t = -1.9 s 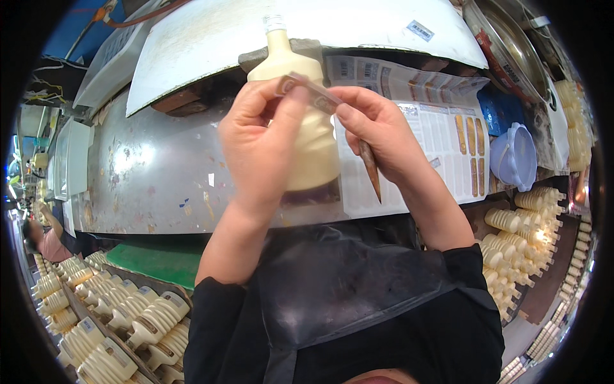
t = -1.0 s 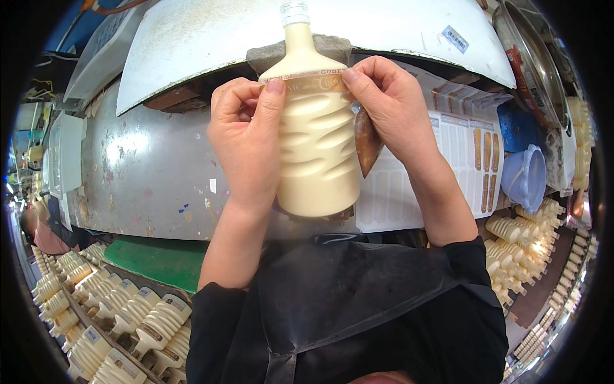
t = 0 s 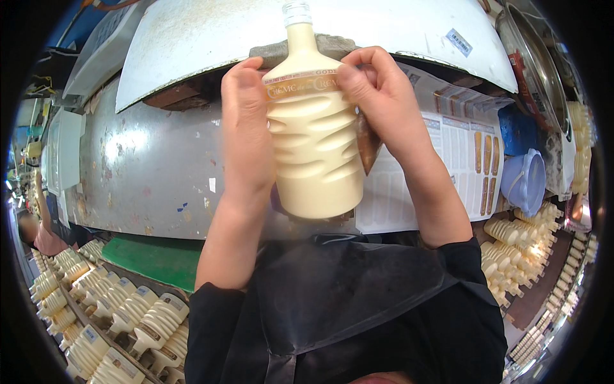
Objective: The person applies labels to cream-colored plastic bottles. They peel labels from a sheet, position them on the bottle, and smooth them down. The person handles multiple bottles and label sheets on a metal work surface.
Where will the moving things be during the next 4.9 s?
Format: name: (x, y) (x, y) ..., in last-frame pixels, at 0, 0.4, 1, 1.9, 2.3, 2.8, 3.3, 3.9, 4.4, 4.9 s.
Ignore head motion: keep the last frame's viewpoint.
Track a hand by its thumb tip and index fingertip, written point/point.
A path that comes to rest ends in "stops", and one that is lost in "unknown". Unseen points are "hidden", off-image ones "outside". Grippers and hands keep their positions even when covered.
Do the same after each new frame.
left hand: (252, 69)/(264, 66) (304, 71)/(281, 70) (298, 72)/(283, 68) (292, 71)/(281, 69) (292, 72)/(282, 70) (266, 75)/(283, 70) (306, 76)/(285, 73) (312, 77)/(286, 72) (313, 77)/(286, 71) (248, 86)/(296, 77)
right hand: (331, 70)/(343, 68) (331, 71)/(342, 70) (346, 66)/(340, 65) (342, 63)/(336, 66) (336, 72)/(333, 67) (349, 65)/(337, 66) (328, 72)/(336, 72) (341, 66)/(336, 68) (344, 68)/(334, 66) (352, 71)/(336, 68)

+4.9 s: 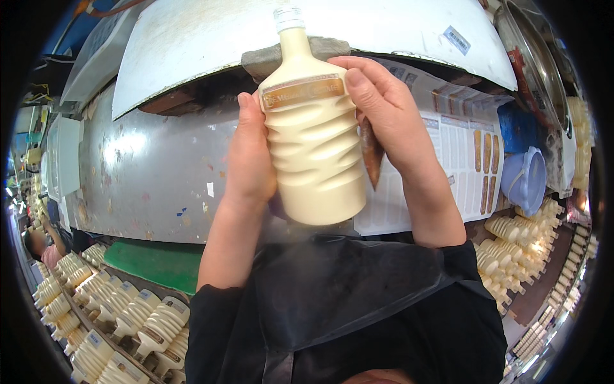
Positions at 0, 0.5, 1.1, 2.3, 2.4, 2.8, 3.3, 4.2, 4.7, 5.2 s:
cream ribbed bottle: (312, 137) (311, 137) (312, 137) (327, 128) (320, 128) (320, 132) (318, 132) (323, 129) (336, 125) (322, 131)
gold Crème label: (303, 91) (306, 89) (310, 90) (328, 88) (322, 88) (314, 90) (315, 91) (328, 89) (338, 84) (323, 84)
brown flat scraper: (371, 154) (365, 153) (368, 149) (383, 150) (368, 153) (359, 152) (358, 153) (377, 148) (384, 170) (386, 150)
left hand: (241, 92)/(290, 80) (272, 78)/(282, 77) (257, 79)/(281, 79) (331, 130)/(297, 87) (318, 119)/(290, 83) (279, 84)/(298, 84) (269, 88)/(296, 85) (321, 132)/(300, 92) (334, 137)/(296, 93) (270, 72)/(292, 76)
right hand: (346, 74)/(330, 71) (330, 81)/(331, 72) (333, 80)/(336, 70) (352, 85)/(357, 67) (337, 90)/(351, 65) (317, 86)/(349, 71) (316, 86)/(345, 68) (353, 70)/(359, 64) (372, 96)/(348, 98) (362, 71)/(355, 64)

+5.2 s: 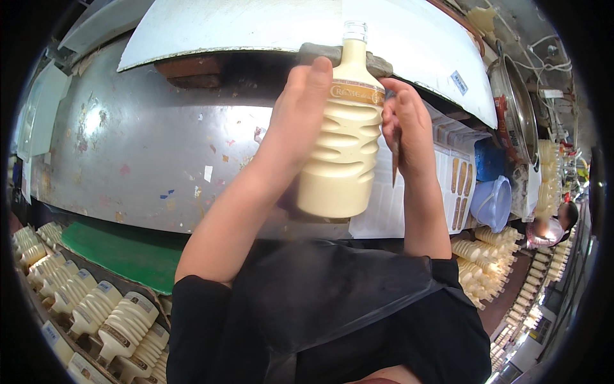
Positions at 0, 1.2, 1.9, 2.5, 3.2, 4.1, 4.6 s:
brown flat scraper: (395, 158) (384, 156) (393, 166) (377, 157) (387, 164) (378, 164) (379, 157)
left hand: (327, 67)/(325, 78) (295, 82)/(302, 80) (336, 105)/(303, 68) (342, 83)/(323, 66) (347, 87)/(331, 59) (352, 83)/(333, 59) (351, 83)/(333, 58)
right hand: (394, 89)/(380, 83) (370, 92)/(370, 88) (387, 97)/(369, 86) (365, 82)/(356, 86) (381, 88)/(358, 80) (374, 86)/(356, 79) (380, 82)/(355, 79)

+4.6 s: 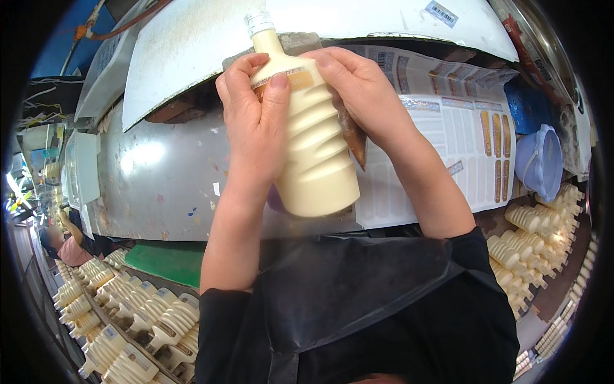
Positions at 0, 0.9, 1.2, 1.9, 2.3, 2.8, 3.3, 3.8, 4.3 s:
cream ribbed bottle: (308, 128) (297, 131) (293, 132) (308, 124) (313, 126) (300, 126) stops
gold Crème label: (291, 82) (278, 90) (270, 94) (308, 81) (315, 81) (288, 81) (288, 82) (286, 83) (283, 83)
brown flat scraper: (355, 140) (360, 173) (355, 197) (377, 165) (385, 162) (360, 145) (352, 149) stops
left hand: (279, 76)/(262, 57) (274, 101)/(240, 74) (276, 126)/(256, 86) (314, 127)/(270, 92) (318, 131)/(266, 90) (260, 76)/(259, 65) (267, 76)/(256, 68) (261, 78)/(260, 69) (253, 80)/(260, 71)
right hand: (317, 57)/(300, 63) (302, 108)/(313, 70) (304, 135)/(320, 74) (340, 95)/(329, 75) (346, 95)/(337, 76) (308, 65)/(320, 66) (301, 68)/(314, 65) (307, 64)/(315, 65) (304, 71)/(316, 68)

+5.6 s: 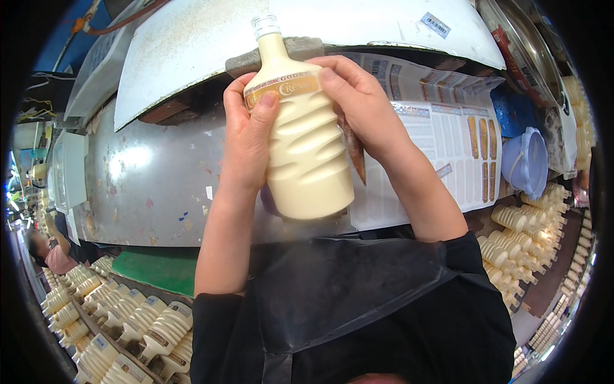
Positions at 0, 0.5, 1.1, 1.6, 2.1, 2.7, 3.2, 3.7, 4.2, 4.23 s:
gold Crème label: (283, 88) (282, 91) (296, 84) (300, 86) (303, 85) (294, 86) (285, 88) stops
brown flat scraper: (356, 154) (365, 179) (368, 171) (354, 153) (353, 152) (378, 114) (320, 87) (305, 96) (324, 51) (335, 35)
left hand: (268, 89)/(260, 76) (265, 125)/(261, 99) (298, 126)/(257, 93) (256, 81)/(266, 84) (267, 82)/(264, 79) (249, 83)/(263, 79) (264, 78)/(265, 78) (245, 84)/(262, 79) (262, 115)/(250, 88) (276, 126)/(251, 90)
right hand: (318, 71)/(304, 69) (343, 102)/(330, 79) (331, 103)/(334, 75) (311, 79)/(329, 67) (314, 80)/(328, 68) (374, 54)/(350, 70) (327, 77)/(332, 59) (320, 114)/(315, 101) (321, 55)/(328, 28) (328, 38)/(340, 6)

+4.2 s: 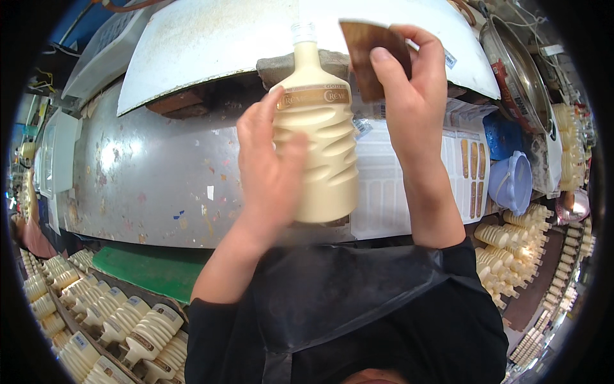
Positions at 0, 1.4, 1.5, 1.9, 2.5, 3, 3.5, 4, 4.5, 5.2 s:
gold Crème label: (314, 96) hidden hidden hidden (322, 93) (316, 94) (310, 95) (310, 96) (315, 96) (301, 95)
brown flat scraper: (370, 56) (304, 54) (295, 52) (297, 49) (357, 55) (288, 45) (350, 56) (354, 59) (362, 88) (351, 84)
left hand: (299, 130)/(276, 92) (342, 162)/(289, 115) (345, 160)/(289, 116) (347, 161)/(286, 114) (340, 160)/(289, 112) (344, 154)/(292, 109) (318, 158)/(282, 110) (309, 162)/(279, 97) (314, 160)/(272, 97) (302, 156)/(270, 100)
right hand: (366, 57)/(378, 30) (317, 61)/(327, 21) (311, 60)/(319, 18) (305, 58)/(314, 18) (355, 58)/(374, 30) (302, 55)/(307, 26) (352, 63)/(370, 34) (358, 67)/(372, 40) (360, 89)/(367, 68) (369, 82)/(367, 65)

